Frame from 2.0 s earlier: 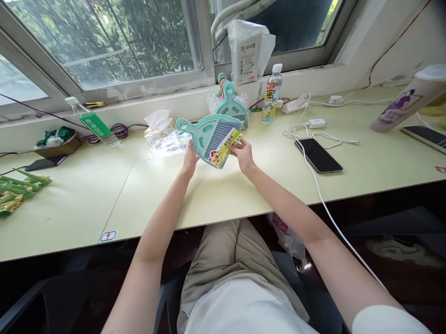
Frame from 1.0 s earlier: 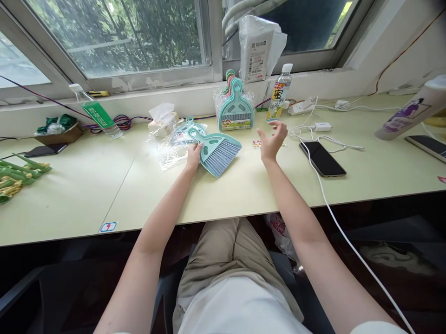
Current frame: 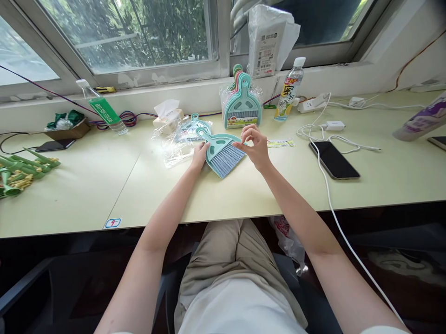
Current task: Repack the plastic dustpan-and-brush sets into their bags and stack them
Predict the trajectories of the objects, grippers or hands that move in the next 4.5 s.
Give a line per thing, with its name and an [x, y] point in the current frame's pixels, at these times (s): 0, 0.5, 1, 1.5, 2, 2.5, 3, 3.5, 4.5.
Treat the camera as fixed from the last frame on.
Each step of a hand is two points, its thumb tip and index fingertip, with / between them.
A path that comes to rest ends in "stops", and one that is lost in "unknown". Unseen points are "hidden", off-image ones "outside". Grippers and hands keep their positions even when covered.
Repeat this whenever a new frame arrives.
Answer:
right hand: [230, 143]/[242, 144] [230, 142]/[241, 144] [227, 149]/[236, 151] [228, 152]/[238, 146] [227, 154]/[236, 145] [227, 153]/[234, 144] [240, 207]/[260, 188] [257, 231]/[282, 213] [251, 236]/[283, 224]

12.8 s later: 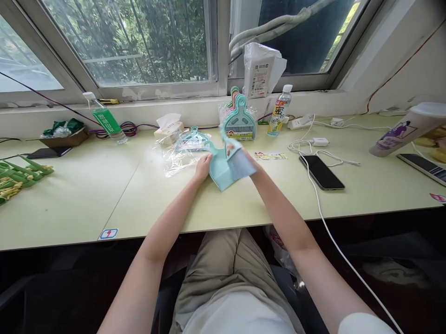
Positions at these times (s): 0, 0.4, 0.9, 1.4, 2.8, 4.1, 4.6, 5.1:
mint green dustpan: [222, 168] [219, 166] [219, 166] [219, 166] [243, 175] stops
mint green hand brush: [245, 167] [254, 168] [255, 165] [255, 166] [241, 175] stops
left hand: [211, 153]/[212, 161] [203, 155]/[205, 162] [199, 155]/[203, 156] [200, 155]/[204, 157] [223, 166]/[225, 170] [215, 165]/[221, 166] stops

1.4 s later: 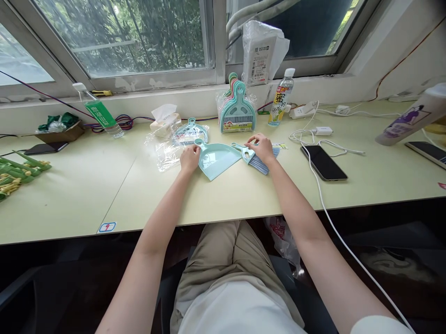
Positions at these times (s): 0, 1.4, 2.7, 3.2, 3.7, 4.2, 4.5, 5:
mint green dustpan: [217, 160] [241, 167] [239, 168] [240, 167] [240, 166] [238, 162] [238, 157] [213, 144]
mint green hand brush: [254, 159] [240, 167] [238, 166] [238, 165] [239, 164] [236, 160] [235, 155] [213, 143]
left hand: [197, 149]/[201, 150] [221, 159]/[223, 163] [213, 158]/[219, 159] [213, 159]/[222, 156] [214, 158]/[222, 158] [216, 149]/[217, 137] [229, 152]/[231, 149] [207, 149]/[204, 139]
right hand: [245, 142]/[248, 144] [232, 160]/[234, 157] [228, 161]/[229, 159] [227, 160]/[229, 158] [227, 160]/[229, 158] [227, 154]/[229, 152] [230, 145]/[232, 144] [259, 144]/[269, 139]

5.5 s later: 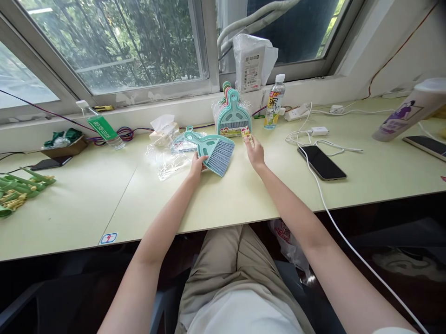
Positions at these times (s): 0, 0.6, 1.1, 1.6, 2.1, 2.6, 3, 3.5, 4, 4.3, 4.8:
mint green dustpan: [215, 154] [214, 151] [213, 149] [216, 149] [215, 148] [217, 148] [218, 149] [222, 147] [219, 150] stops
yellow label card: [247, 136] [222, 155] [222, 151] [224, 150] [225, 150] [227, 151] [228, 150] [231, 148] [229, 151] [230, 151] [226, 152]
clear plastic bag: [169, 161] [169, 161] [169, 161] [169, 161] [169, 161] [169, 161] [169, 161] [167, 160] [174, 153] [184, 142] [185, 142]
left hand: [208, 157]/[205, 152] [216, 160]/[208, 150] [216, 159]/[206, 148] [215, 159]/[206, 146] [215, 158]/[207, 146] [216, 159]/[207, 146] [214, 153]/[211, 147] [190, 159]/[179, 150] [181, 153]/[178, 146] [184, 150]/[182, 141] [195, 156]/[196, 140]
right hand: [245, 139]/[244, 134] [219, 161]/[214, 150] [221, 152]/[227, 139] [225, 154]/[227, 148] [226, 152]/[226, 149] [221, 157]/[227, 150] [222, 156]/[228, 149] [225, 153]/[231, 147] [224, 156]/[228, 149] stops

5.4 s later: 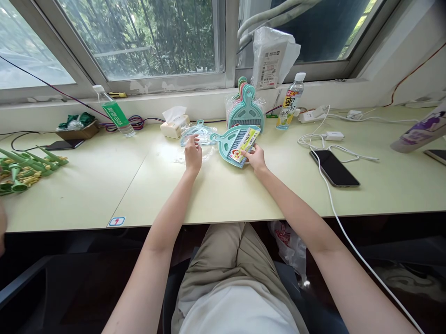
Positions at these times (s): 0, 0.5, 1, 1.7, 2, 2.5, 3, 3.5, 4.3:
mint green dustpan: [236, 146] [227, 149] [232, 142] [234, 140] [233, 140] [233, 138] [233, 137] [233, 138] [237, 142]
mint green hand brush: [233, 145] [225, 148] [229, 141] [231, 138] [230, 138] [230, 136] [230, 135] [231, 135] [235, 139]
yellow label card: [245, 146] [236, 149] [242, 144] [244, 143] [242, 143] [243, 144] [242, 144] [242, 145] [244, 152]
clear plastic bag: [193, 147] [210, 130] [215, 126] [224, 132] [226, 133] [230, 131] [233, 130] [234, 131] [238, 136]
left hand: [199, 147]/[201, 135] [212, 148]/[218, 142] [200, 135]/[199, 134] [217, 142]/[224, 141] [225, 146]/[228, 146] [230, 150]/[235, 150] [227, 147]/[233, 144] [231, 150]/[232, 145] [238, 160]/[233, 150]
right hand: [238, 149]/[245, 143] [231, 155]/[235, 147] [236, 150]/[241, 145] [237, 147]/[244, 144] [235, 147]/[243, 144] [235, 146]/[242, 143] [234, 146]/[242, 143] [234, 147]/[242, 144] [253, 140]/[254, 142]

